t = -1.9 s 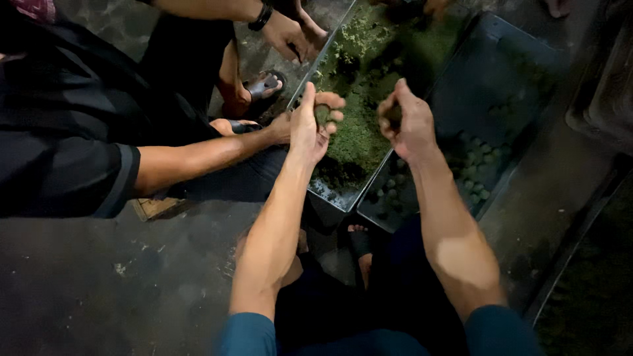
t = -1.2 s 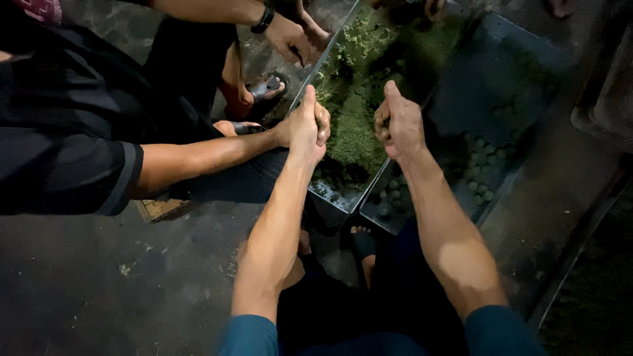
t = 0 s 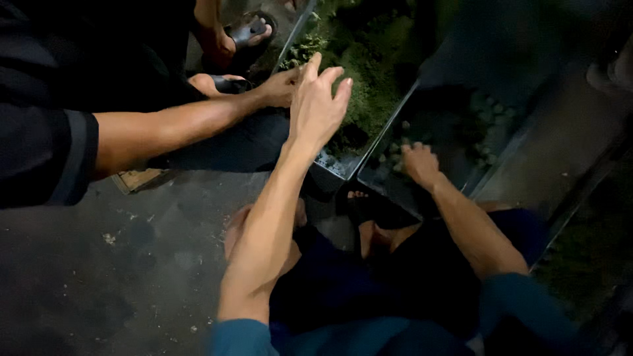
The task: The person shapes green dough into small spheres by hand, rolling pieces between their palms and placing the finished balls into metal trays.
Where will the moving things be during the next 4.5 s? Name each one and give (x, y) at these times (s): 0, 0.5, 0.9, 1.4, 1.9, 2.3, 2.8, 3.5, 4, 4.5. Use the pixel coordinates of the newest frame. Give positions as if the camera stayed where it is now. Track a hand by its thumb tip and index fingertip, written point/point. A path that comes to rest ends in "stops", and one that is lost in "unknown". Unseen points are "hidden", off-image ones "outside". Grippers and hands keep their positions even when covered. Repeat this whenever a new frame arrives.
left hand: (348, 81)/(339, 70) (328, 133)/(325, 115) (311, 138)/(307, 120) (313, 140)/(307, 119) (314, 142)/(307, 122) (325, 150)/(319, 129) (326, 132)/(320, 116) (317, 59)/(338, 75) (341, 65)/(333, 89) (341, 75)/(346, 86)
right hand: (403, 159)/(403, 148) (341, 148)/(339, 124) (353, 152)/(345, 145) (348, 168)/(349, 169) (361, 164)/(360, 159) (341, 158)/(338, 151) (355, 154)/(362, 154) (331, 118)/(333, 73) (352, 97)/(355, 89) (348, 98)/(356, 88)

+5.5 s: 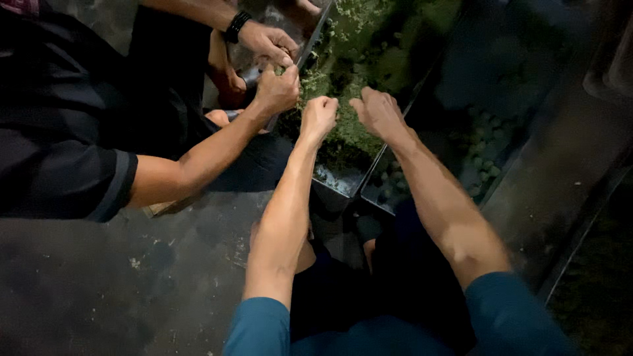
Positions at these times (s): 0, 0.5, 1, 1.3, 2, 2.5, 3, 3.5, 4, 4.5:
green dough ball: hidden hidden (369, 94) (371, 99) (374, 97) (377, 95) (374, 96) (377, 96) (380, 96) (383, 96)
left hand: (334, 97)/(337, 107) (339, 96)/(343, 99) (340, 90)/(342, 102) (347, 85)/(343, 110) (334, 77)/(335, 99) (331, 81)/(335, 99) (341, 91)/(350, 98) (344, 82)/(347, 105) (319, 69)/(326, 98) (311, 71)/(322, 94)
right hand: (354, 105)/(367, 104) (358, 90)/(364, 91) (359, 85)/(366, 89) (359, 90)/(367, 91) (365, 78)/(372, 84) (368, 83)/(371, 85) (366, 96)/(371, 90) (371, 77)/(374, 93) (386, 69)/(383, 96) (394, 64)/(385, 84)

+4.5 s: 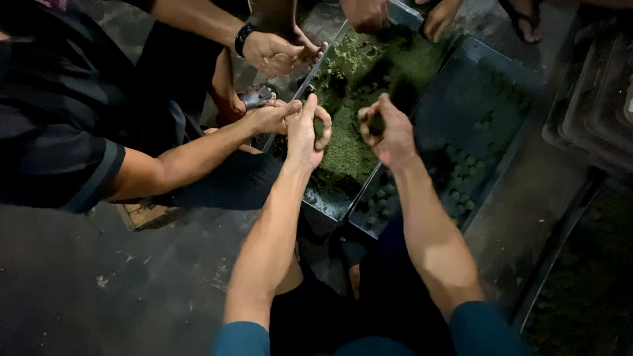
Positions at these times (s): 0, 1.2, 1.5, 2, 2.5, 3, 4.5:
green dough ball: (375, 124) (378, 131) (356, 122) (335, 118) hidden hidden hidden
left hand: (311, 95)/(320, 117) (300, 92)/(312, 116) (303, 100)/(316, 110) (313, 100)/(335, 115) (349, 126)/(340, 116) (307, 174)/(302, 156) (320, 118)/(327, 129)
right hand: (387, 96)/(377, 112) (384, 95)/(378, 121) (369, 106)/(361, 116) (329, 127)/(331, 110) (374, 197)/(376, 191) (346, 190)/(344, 181) (330, 159)/(321, 126)

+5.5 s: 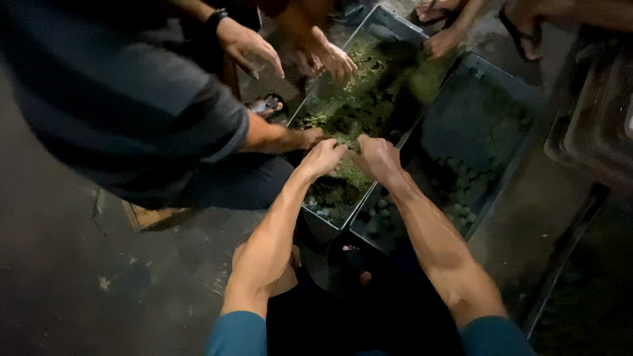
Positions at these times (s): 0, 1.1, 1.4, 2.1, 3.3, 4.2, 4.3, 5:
green dough ball: hidden (350, 136) (339, 127) hidden hidden (347, 129) (342, 134) (334, 137)
green dough ball: (353, 144) (364, 141) (374, 132) hidden hidden (402, 125) (398, 136) (390, 138)
left hand: (344, 144)/(340, 153) (353, 139)/(346, 142) (347, 132)/(342, 143) (354, 133)/(355, 141) (345, 127)/(343, 143) (345, 108)/(357, 119) (339, 104)/(347, 125) (332, 103)/(335, 131)
right hand: (359, 156)/(366, 149) (361, 143)/(369, 143) (367, 135)/(374, 138) (371, 120)/(371, 128) (360, 122)/(362, 129) (412, 103)/(402, 114) (410, 102)/(402, 124) (399, 105)/(393, 131)

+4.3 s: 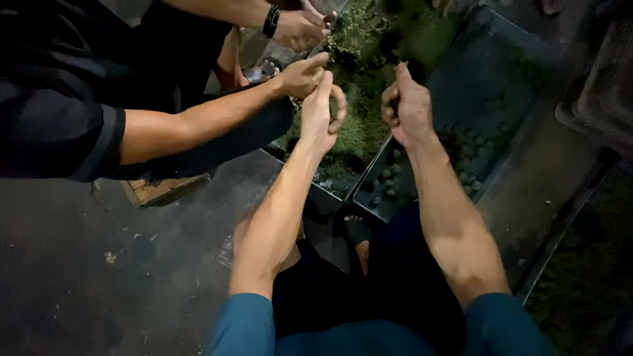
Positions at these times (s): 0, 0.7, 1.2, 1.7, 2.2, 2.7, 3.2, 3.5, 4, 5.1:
green dough ball: (333, 107) (325, 112) (318, 115) (317, 109) (311, 105) hidden hidden hidden hidden hidden
green dough ball: (395, 104) (386, 107) (380, 110) (376, 108) (384, 100) (360, 121) hidden hidden hidden hidden
left hand: (327, 74)/(338, 96) (319, 73)/(325, 105) (308, 75)/(322, 103) (303, 77)/(320, 98) (299, 78)/(321, 94) (345, 99)/(363, 115) (358, 121)/(355, 110) (322, 121)/(323, 111) (300, 137)/(302, 123) (333, 129)/(324, 132)
right hand: (406, 64)/(399, 90) (395, 69)/(389, 99) (384, 70)/(378, 97) (381, 74)/(373, 96) (386, 76)/(375, 96) (354, 127)/(355, 114) (389, 182)/(390, 170) (342, 165)/(339, 150) (341, 182)/(336, 173) (353, 150)/(349, 140)

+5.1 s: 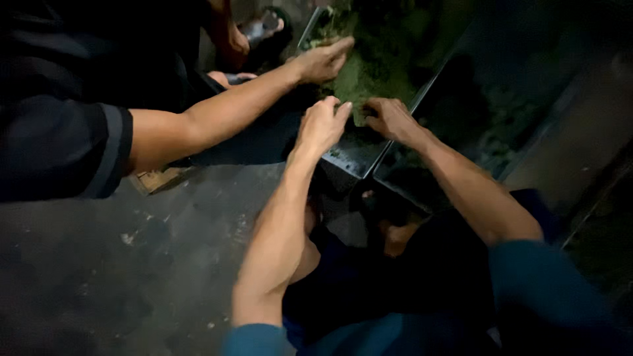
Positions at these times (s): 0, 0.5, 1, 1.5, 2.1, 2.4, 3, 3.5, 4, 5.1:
green dough ball: (368, 111) (369, 109) (371, 107) (372, 104) (382, 96) (380, 95) (373, 96) hidden hidden (420, 76)
left hand: (349, 102)/(338, 103) (352, 67)/(364, 81) (357, 68)/(346, 94) (345, 100)/(342, 98) (360, 93)/(351, 95) (357, 86)/(353, 98) (352, 91)/(350, 96) (350, 86)/(348, 89) (357, 78)/(359, 93) (339, 58)/(355, 72)
right hand: (369, 122)/(365, 110) (367, 115)/(359, 69) (367, 114)/(375, 107) (363, 113)/(377, 99) (382, 105)/(393, 98) (378, 106)/(389, 95) (364, 104)/(378, 95) (364, 88)/(375, 93) (368, 91)/(375, 91) (432, 44)/(415, 63)

